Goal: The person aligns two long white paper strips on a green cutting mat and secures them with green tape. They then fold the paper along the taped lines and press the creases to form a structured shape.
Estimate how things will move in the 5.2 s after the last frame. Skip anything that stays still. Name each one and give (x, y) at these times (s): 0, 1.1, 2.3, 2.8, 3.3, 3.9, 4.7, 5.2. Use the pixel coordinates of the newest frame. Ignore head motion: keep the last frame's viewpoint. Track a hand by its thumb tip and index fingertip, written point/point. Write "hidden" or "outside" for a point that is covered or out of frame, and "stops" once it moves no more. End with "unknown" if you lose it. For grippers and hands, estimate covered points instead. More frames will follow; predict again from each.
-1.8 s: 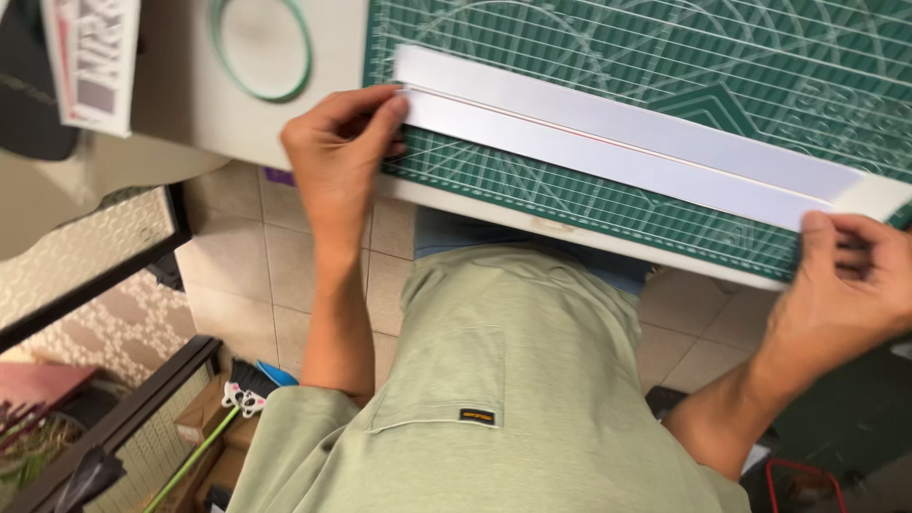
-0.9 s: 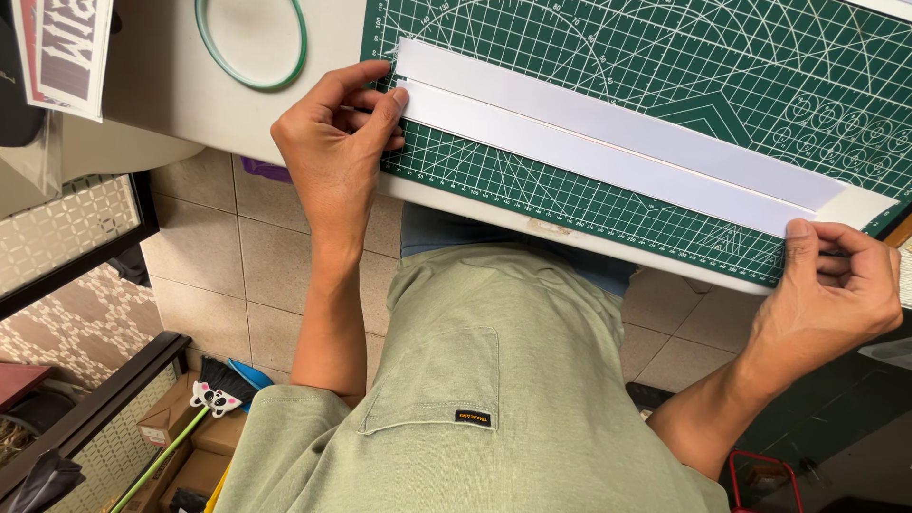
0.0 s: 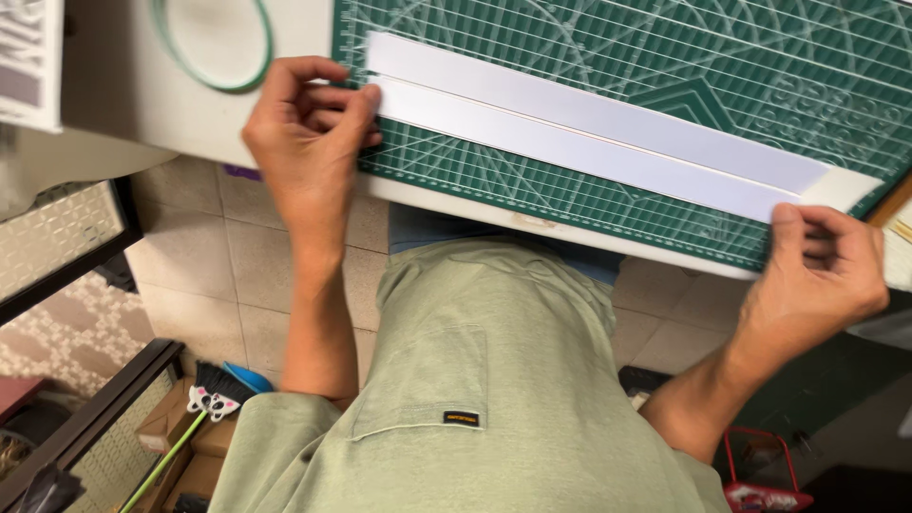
left hand: (372, 83)/(347, 72) (345, 97)/(316, 88) (367, 84)/(345, 82) (371, 85)/(360, 91) (359, 94)/(354, 98) (560, 261)/(569, 169) (578, 274)/(580, 165) (589, 292)/(576, 163)
right hand: (778, 214)/(796, 218) (771, 211)/(791, 218) (772, 223)/(785, 216) (770, 220)/(785, 214) (770, 216)/(782, 212) (771, 210)/(790, 215) (788, 219)/(790, 226) (656, 223)/(676, 210)

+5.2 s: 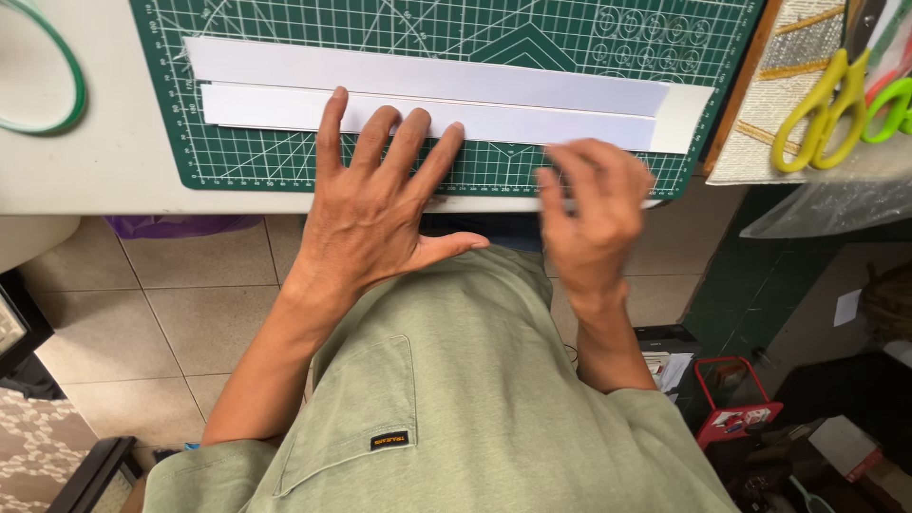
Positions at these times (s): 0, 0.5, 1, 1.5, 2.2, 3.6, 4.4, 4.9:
green tape roll: (17, 66) (17, 66) (17, 66) (17, 66) (17, 66) hidden (0, 13) (305, 201)
left hand: (496, 250)/(451, 127) (474, 247)/(441, 125) (397, 234)/(357, 118) (311, 216)/(258, 111) (229, 210)/(197, 66) unknown
right hand: (544, 170)/(558, 153) (496, 163)/(507, 134) (497, 153)/(509, 134) (499, 149)/(510, 129) (500, 173)/(517, 126) (511, 276)/(533, 256) (494, 276)/(506, 258) (505, 192)/(490, 175)

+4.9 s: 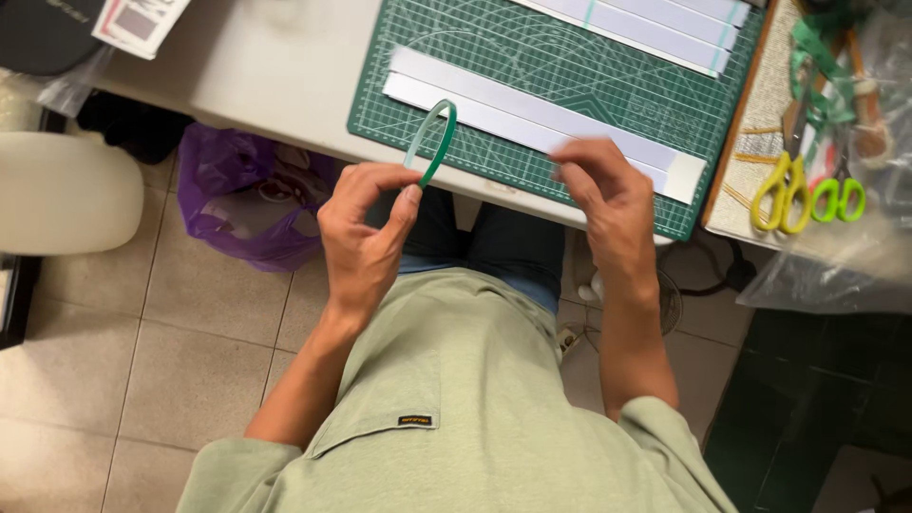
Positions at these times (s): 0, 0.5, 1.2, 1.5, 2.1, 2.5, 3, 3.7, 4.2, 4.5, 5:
green tape roll: (430, 145) (446, 166) (439, 174) (440, 175) (437, 174) (421, 190) (389, 217) (364, 180) (358, 181) stops
left hand: (416, 188)/(414, 177) (439, 217)/(442, 206) (436, 222)/(450, 210) (437, 224)/(452, 211) (440, 223)/(449, 212) (430, 238)/(433, 227) (398, 236)/(392, 254) (365, 212)/(364, 230) (369, 204)/(369, 230) stops
right hand: (565, 168)/(554, 161) (499, 146)/(481, 125) (491, 180)/(485, 149) (497, 178)/(492, 149) (498, 179)/(493, 166) (473, 187)/(471, 179) (456, 127)/(463, 127) (419, 48)/(423, 51) (417, 49)/(421, 55) stops

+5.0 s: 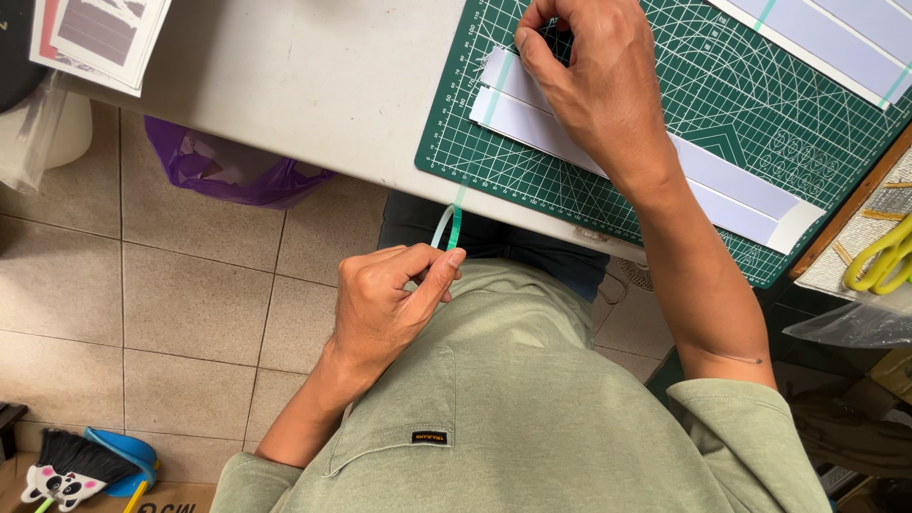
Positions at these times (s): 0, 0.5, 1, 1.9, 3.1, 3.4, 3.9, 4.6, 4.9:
right hand: (528, 35)/(533, 46) (528, 37)/(534, 47) (531, 42)/(538, 45) (530, 43)/(530, 39) (536, 96)/(511, 86) (526, 105)/(508, 96) (524, 109)/(502, 96) (525, 106)/(512, 94) (509, 106)/(511, 106)

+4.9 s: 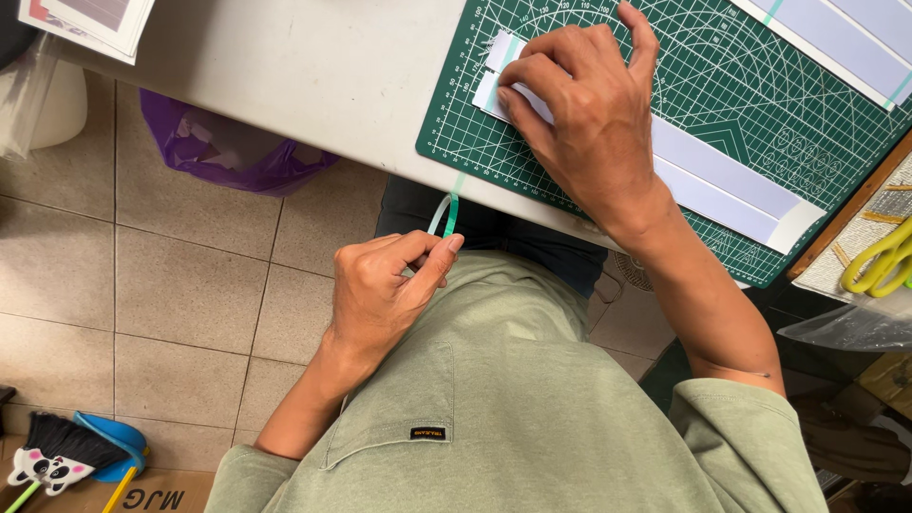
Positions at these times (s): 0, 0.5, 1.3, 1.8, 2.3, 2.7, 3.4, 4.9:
green tape roll: (445, 227) (444, 226) (445, 226) (443, 227) (416, 227) (401, 229) (443, 221) (439, 220)
small green-handled scissors: hidden hidden hidden hidden outside outside (833, 299) (524, 183)
left hand: (458, 241)/(450, 257) (461, 241)/(449, 258) (463, 241)/(453, 256) (458, 234)/(453, 250) (422, 216)/(415, 238) (398, 222)/(397, 242) (451, 225)/(449, 239) (454, 232)/(449, 245)
right hand: (510, 93)/(512, 93) (499, 99)/(509, 105) (493, 96)/(514, 116) (500, 108)/(505, 111) (802, 245)/(810, 233) (885, 274)/outside (799, 299)/(803, 241) (515, 195)/(509, 180)

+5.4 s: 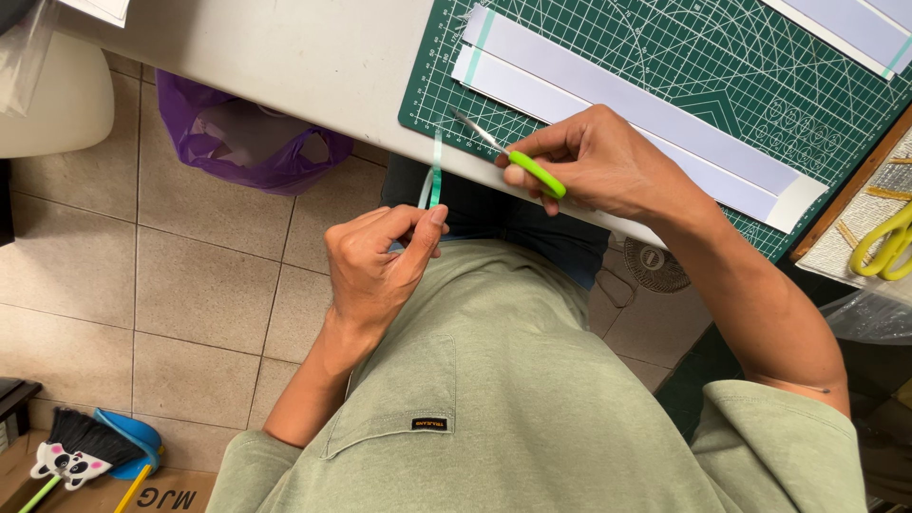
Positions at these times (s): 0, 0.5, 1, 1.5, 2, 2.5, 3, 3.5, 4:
green tape roll: (430, 197) (481, 254) (554, 276) (562, 271) (547, 248) (550, 251) (553, 255) (563, 260) (559, 250)
small green-handled scissors: (514, 157) (744, 64) (759, 116) (759, 116) (759, 116) (759, 116) (759, 116) (759, 116) hidden
left hand: (443, 209)/(441, 227) (494, 295)/(490, 280) (560, 327)/(564, 305) (567, 325)/(582, 306) (535, 273)/(561, 264) (536, 280)/(561, 270) (549, 297)/(569, 281) (565, 302)/(566, 283) (563, 280)/(566, 278)
right hand: (507, 177)/(504, 169) (736, 66)/(770, 50) (707, 89)/(715, 83) (632, 236)/(585, 230) (592, 246)/(586, 227) (601, 249)/(596, 223) (606, 246)/(599, 235) (646, 176)/(651, 163) (642, 93)/(647, 89)

